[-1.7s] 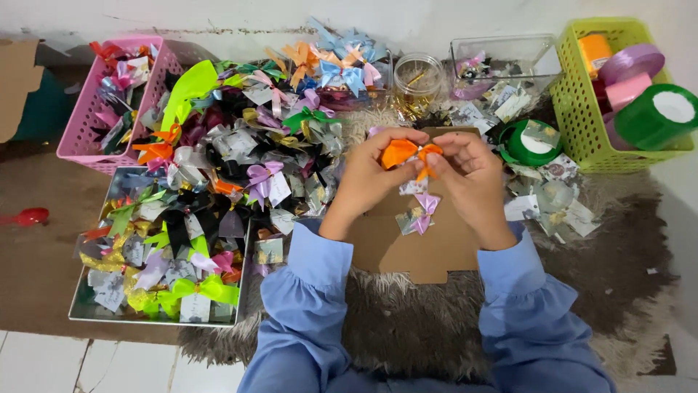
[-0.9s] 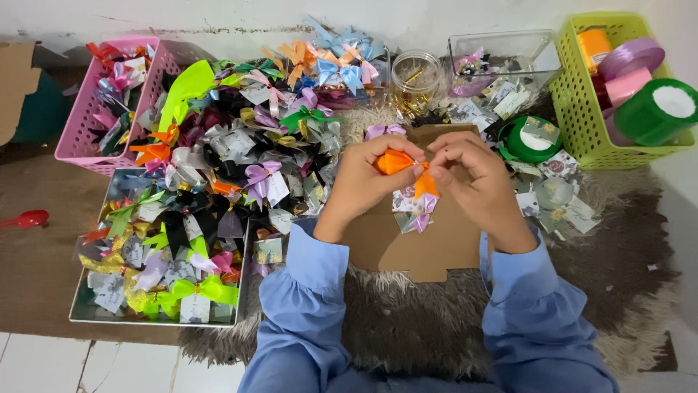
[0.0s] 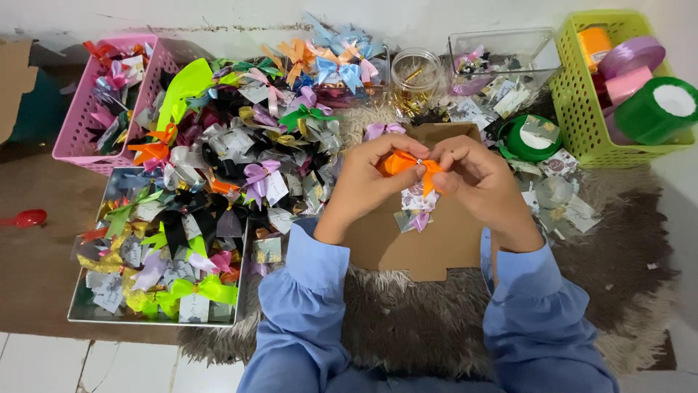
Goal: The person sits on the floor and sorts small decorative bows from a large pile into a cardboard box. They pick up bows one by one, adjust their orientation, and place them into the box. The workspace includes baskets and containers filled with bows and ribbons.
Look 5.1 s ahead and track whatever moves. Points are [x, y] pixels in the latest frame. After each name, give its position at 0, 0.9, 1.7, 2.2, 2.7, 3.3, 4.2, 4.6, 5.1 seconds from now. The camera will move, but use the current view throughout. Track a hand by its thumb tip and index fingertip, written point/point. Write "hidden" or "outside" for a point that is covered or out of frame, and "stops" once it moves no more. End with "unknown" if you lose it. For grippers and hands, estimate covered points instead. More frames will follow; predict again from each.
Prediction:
orange ribbon bow: [414, 168] [418, 174] [429, 148] [433, 144] [434, 151] [433, 151] [434, 163] [423, 160] [422, 158]
left hand: [426, 173]/[427, 153] [418, 179]/[421, 164] [427, 171]/[420, 128] [405, 148]/[406, 139] [424, 165]/[416, 172] [437, 169]/[424, 156] [430, 164]/[430, 146] [417, 150]/[415, 143] [422, 172]/[417, 133]
right hand: [432, 177]/[442, 172] [434, 175]/[436, 180] [443, 151]/[458, 132] [442, 154]/[464, 132] [441, 158]/[466, 138] [434, 161]/[449, 139] [433, 168]/[446, 139] [426, 173]/[439, 138] [441, 152]/[446, 141]

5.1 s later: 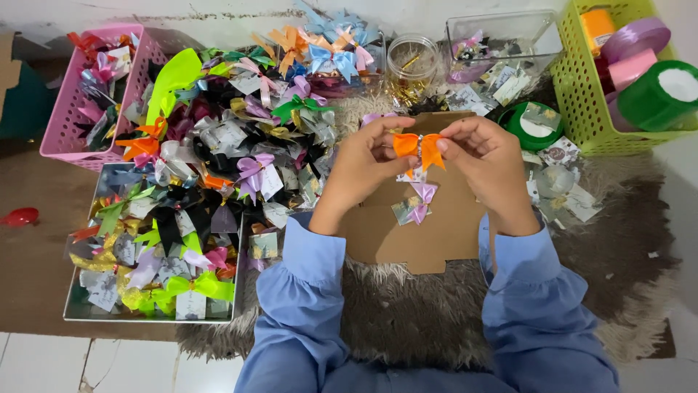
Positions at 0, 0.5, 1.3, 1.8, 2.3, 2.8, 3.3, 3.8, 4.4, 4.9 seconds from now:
orange ribbon bow: [419, 148] [400, 147] [378, 149] stops
white ribbon bow with tag: [222, 136] [222, 136] [222, 136] [222, 136] [222, 136] [227, 133] [255, 89] [437, 133] [475, 105] [424, 126]
white ribbon bow with tag: hidden hidden hidden hidden hidden hidden [272, 111] [417, 154] [401, 146] [348, 128]
black ribbon bow with tag: hidden hidden hidden hidden hidden hidden hidden [395, 182] [387, 127] [330, 110]
left hand: [418, 163]/[413, 122] [377, 126]/[357, 88] [339, 109]/[331, 85] [278, 106]/[267, 89] [160, 144]/[152, 135] [248, 141]/[223, 113] [268, 111]/[256, 91] [421, 153]/[420, 142] [406, 153]/[391, 93] [348, 132]/[328, 82]
right hand: [438, 142]/[444, 130] [420, 145]/[424, 134] [396, 151]/[399, 137] [416, 154]/[419, 131] [419, 154]/[423, 125] [517, 103]/[528, 86] [502, 118]/[510, 96] [439, 161]/[461, 116] [487, 116]/[496, 111] [439, 133]/[440, 124]

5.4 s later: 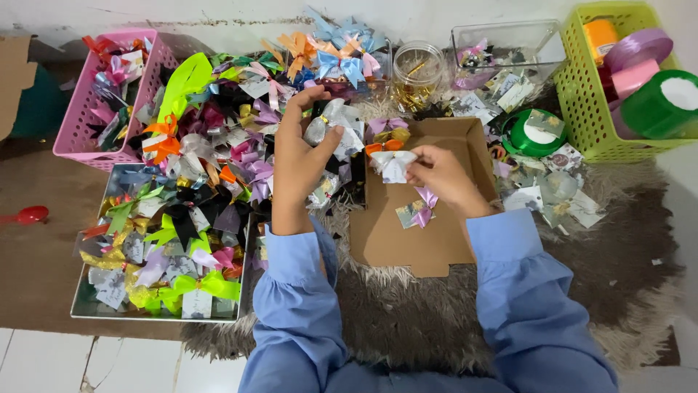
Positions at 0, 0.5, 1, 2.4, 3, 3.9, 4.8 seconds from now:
white ribbon bow with tag: [336, 127] [339, 132] [359, 138] [454, 114] [426, 137] [423, 127] [423, 123]
black ribbon bow with tag: [329, 111] [324, 112] [346, 117] [354, 128] [337, 119] [346, 121] [424, 147]
left hand: [338, 129]/[320, 90] [342, 135]/[324, 90] [360, 143]/[348, 92] [343, 137]/[335, 92] [323, 121]/[312, 92] [333, 126]/[324, 93] [409, 175]/[400, 104]
right hand: [409, 166]/[406, 158] [403, 166]/[404, 151] [417, 169]/[416, 140] [468, 127]/[474, 118] [445, 136]/[443, 132] [436, 133]/[436, 109] [443, 149]/[449, 134]

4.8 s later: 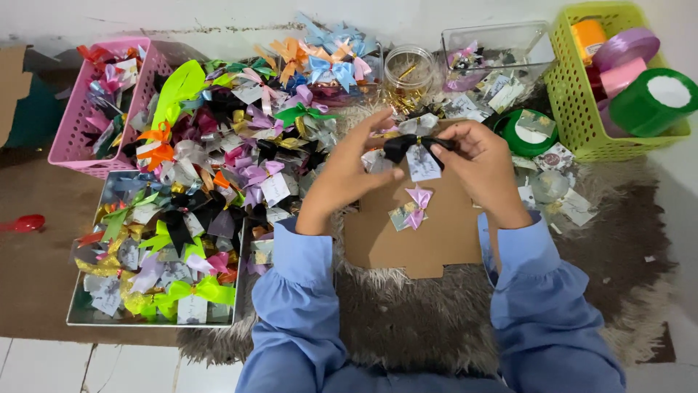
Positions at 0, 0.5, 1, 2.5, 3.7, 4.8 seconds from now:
black ribbon bow with tag: [418, 147] [421, 145] [441, 127] [419, 140] stops
left hand: [402, 175]/[392, 106] [403, 162]/[403, 142] [386, 145]/[369, 105] [360, 127]/[350, 101] [369, 140]/[367, 119] [258, 142]/[245, 134]
right hand: [436, 150]/[442, 135] [439, 144]/[451, 130] [460, 128]/[460, 118] [439, 139]/[442, 134] [417, 162]/[410, 152] [548, 108]/[542, 111]

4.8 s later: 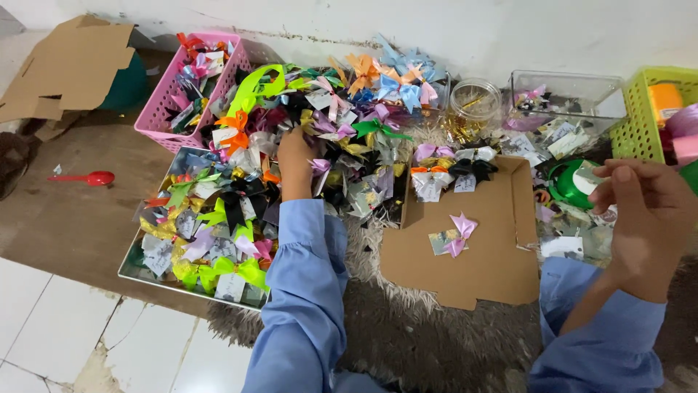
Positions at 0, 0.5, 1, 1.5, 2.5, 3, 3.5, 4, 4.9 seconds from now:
hot pink ribbon bow with tag: hidden hidden [295, 77] [299, 91] [319, 86] [329, 101] [337, 115] [462, 188] [468, 183]
bunch of lilac and gray bows: hidden [306, 102] [318, 117] [318, 123] [278, 139] [257, 155] stops
left hand: [313, 144]/[303, 135] [289, 112]/[279, 98] [306, 112]/[295, 109] [307, 113]/[294, 106] [266, 123]/[301, 96] [336, 122]/[323, 84] [331, 124]/[341, 99] [460, 196]/[485, 151] [473, 191]/[470, 166]
right hand: [620, 164]/[612, 166] [617, 164]/[605, 167] [606, 164]/[591, 169] [597, 165]/[586, 171] [551, 175]/[540, 176] [546, 173]/[537, 173] [541, 177]/[533, 173] [469, 204]/[481, 177] [483, 192]/[497, 176]

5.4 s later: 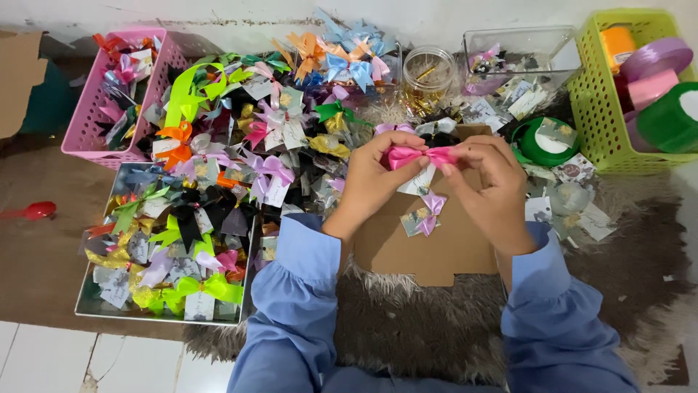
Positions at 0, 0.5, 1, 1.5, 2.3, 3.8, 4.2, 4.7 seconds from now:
hot pink ribbon bow with tag: [422, 158] [421, 160] [427, 158] [443, 151] [444, 155] [439, 161] [456, 160] [436, 156]
left hand: [427, 163]/[422, 143] [431, 158]/[422, 140] [436, 160]/[418, 124] [432, 160]/[427, 132] [427, 159]/[439, 180] [392, 179]/[399, 167] [387, 175]/[390, 169] [385, 175]/[389, 168]
right hand: [444, 161]/[452, 148] [436, 173]/[441, 174] [438, 183]/[475, 130] [450, 166]/[471, 129] [448, 167]/[468, 132] [454, 171]/[449, 148] [472, 174]/[459, 148] [444, 168]/[442, 142]

